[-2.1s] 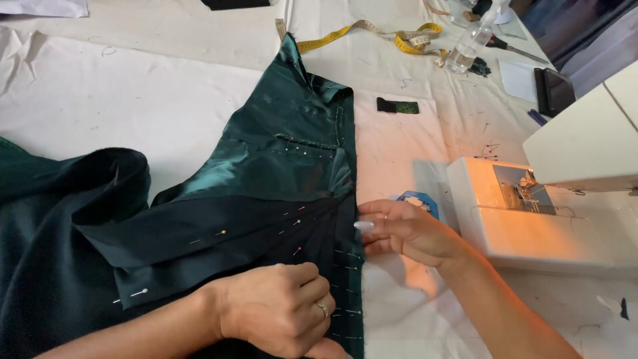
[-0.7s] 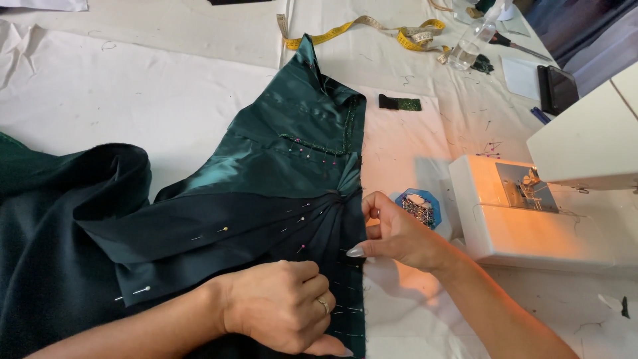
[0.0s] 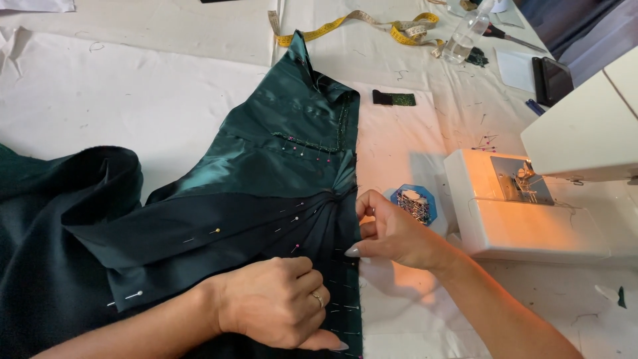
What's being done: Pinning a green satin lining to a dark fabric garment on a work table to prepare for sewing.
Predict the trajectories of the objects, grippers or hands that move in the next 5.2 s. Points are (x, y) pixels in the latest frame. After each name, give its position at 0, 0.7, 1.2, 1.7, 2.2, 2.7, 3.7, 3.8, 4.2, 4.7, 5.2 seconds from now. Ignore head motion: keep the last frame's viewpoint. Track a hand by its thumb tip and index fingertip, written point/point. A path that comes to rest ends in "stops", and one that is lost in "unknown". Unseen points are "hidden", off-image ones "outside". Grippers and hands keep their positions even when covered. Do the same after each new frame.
left hand: (346, 348)/(301, 315) (343, 313)/(352, 246) (343, 310)/(349, 239) (341, 307)/(346, 229) (341, 309)/(343, 230) (340, 308)/(343, 231) (415, 192)/(419, 187) (417, 192)/(423, 187) (421, 195)/(424, 191) (418, 186)/(422, 186) (400, 182)/(403, 184)
right hand: (348, 253)/(361, 223) (353, 166)/(367, 155) (347, 103)/(371, 96) (372, 108)/(376, 95) (428, 218)/(426, 220) (424, 209)/(428, 215) (437, 209)/(442, 206) (435, 210)/(440, 206) (435, 207)/(440, 203) (446, 200)/(439, 186) (431, 215)/(431, 211)

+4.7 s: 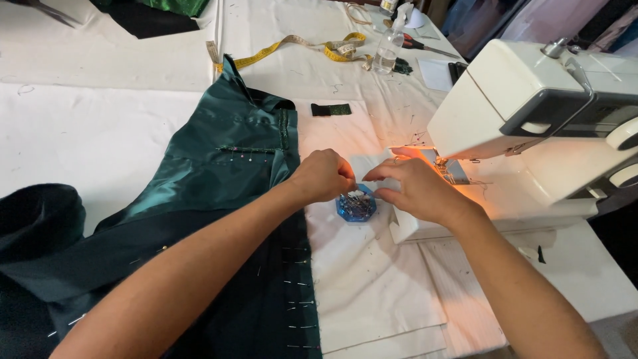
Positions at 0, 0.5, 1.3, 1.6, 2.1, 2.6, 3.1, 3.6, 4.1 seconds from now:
blue-headed sewing pin: (351, 196) (342, 193) (346, 194) (346, 194) (346, 195) (348, 168) (312, 204) (299, 220) (306, 225)
loose piece of thread: hidden hidden (386, 161) (363, 147) hidden hidden hidden hidden hidden
left hand: (351, 184)/(355, 184) (336, 183)/(339, 185) (335, 189)/(341, 190) (334, 192)/(338, 191) (339, 188)/(339, 189) (341, 166)/(345, 169) (304, 193)/(299, 200) (296, 211)/(285, 224) (284, 272)/(279, 246)
right hand: (376, 194)/(369, 182) (370, 210)/(370, 206) (398, 138)/(400, 140) (392, 135)/(394, 140) (359, 168)/(362, 155) (356, 168)/(349, 155) (314, 208)/(307, 185) (299, 227)/(291, 198) (314, 226)/(308, 217)

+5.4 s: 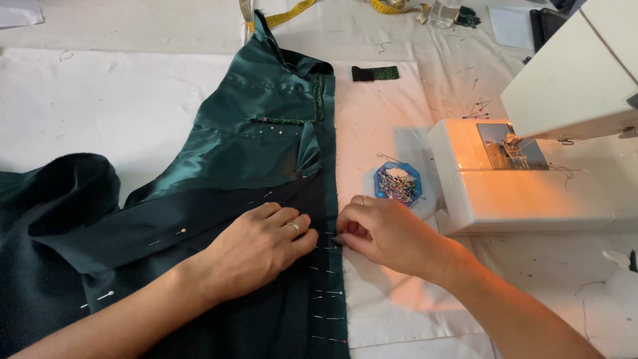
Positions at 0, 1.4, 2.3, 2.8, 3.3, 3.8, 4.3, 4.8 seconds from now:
blue-headed sewing pin: (332, 235) (330, 233) (332, 233) (350, 230) hidden hidden hidden hidden
left hand: (305, 244)/(307, 240) (322, 271)/(293, 253) (313, 272)/(301, 250) (313, 273)/(301, 249) (311, 272)/(299, 267) (318, 270)/(296, 269) (322, 267)/(296, 268) (324, 268)/(299, 269)
right hand: (340, 238)/(342, 234) (351, 235)/(350, 238) (354, 231)/(362, 232) (359, 229)/(370, 234) (336, 249)/(353, 251) stops

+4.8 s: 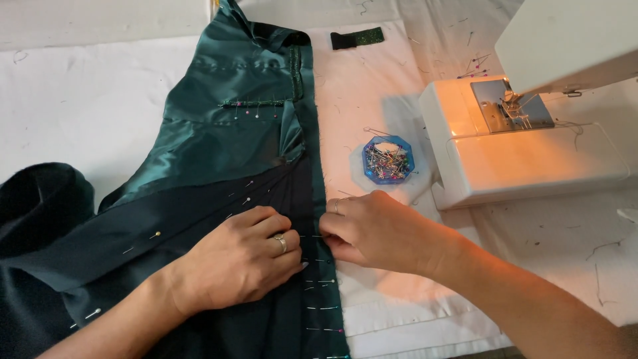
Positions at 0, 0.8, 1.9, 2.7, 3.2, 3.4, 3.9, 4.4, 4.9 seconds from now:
green-headed sewing pin: (316, 236) hidden hidden (360, 241) (356, 238) (360, 238) (339, 225) (322, 230) (318, 237)
left hand: (308, 261)/(284, 263) (314, 273)/(285, 259) (302, 288)/(295, 255) (324, 256)/(319, 229) (351, 234)/(350, 221) (355, 234)/(348, 228) (332, 221)/(332, 222) (299, 302)/(302, 249) (300, 316)/(306, 253)
right hand: (327, 236)/(343, 236) (356, 250)/(362, 245) (372, 208)/(370, 209) (366, 246)/(371, 238) (367, 245)/(380, 243) (370, 243)/(377, 243) (356, 224)/(348, 220) (347, 227)/(334, 227) (346, 229)/(342, 240)

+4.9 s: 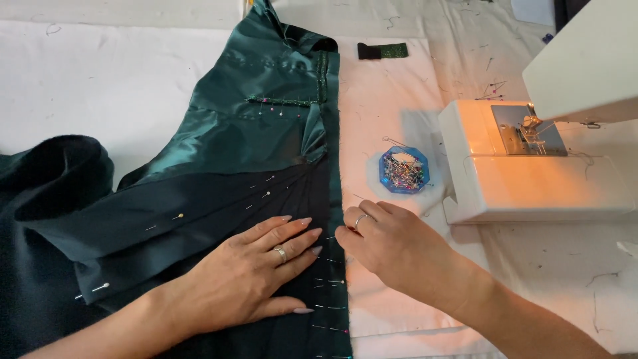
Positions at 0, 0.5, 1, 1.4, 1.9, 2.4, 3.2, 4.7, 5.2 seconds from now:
left hand: (309, 312)/(319, 251) (305, 311)/(319, 252) (303, 311)/(317, 254) (305, 312)/(317, 253) (303, 312)/(316, 255) (304, 314)/(307, 248) (307, 311)/(310, 244) (306, 312)/(312, 246) (307, 315)/(314, 251)
right hand: (360, 233)/(355, 242) (359, 235)/(354, 248) (356, 240)/(348, 242) (352, 244)/(348, 251) (345, 246)/(345, 243) (351, 237)/(350, 250) (348, 240)/(343, 246) (338, 243)/(337, 246) (356, 246)/(362, 226)

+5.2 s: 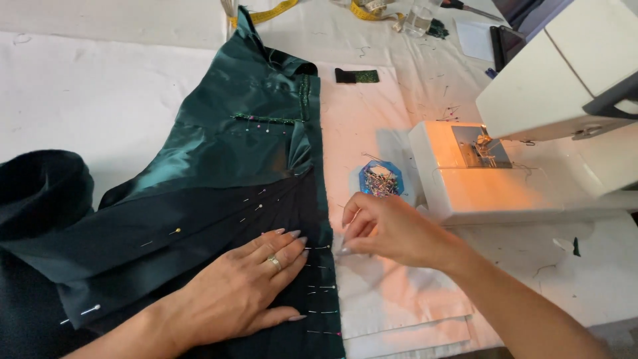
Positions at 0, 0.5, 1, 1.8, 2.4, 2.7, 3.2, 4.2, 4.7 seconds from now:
blue-headed sewing pin: (339, 234) (352, 223) (364, 229) (329, 221) (324, 231) (325, 233) (322, 226) (319, 234) (322, 232)
left hand: (304, 318)/(307, 256) (311, 302)/(316, 248) (352, 228)/(349, 221) (308, 269)/(308, 238) (317, 260)/(312, 234) (312, 264)/(309, 237) (309, 273)/(311, 238) stops
right hand: (345, 250)/(350, 231) (370, 228)/(367, 227) (375, 231)/(375, 229) (342, 217)/(332, 218) (336, 225)/(335, 232) (336, 228)/(335, 232) (347, 224)/(336, 228) (335, 237)/(336, 238) (338, 235)/(328, 234)

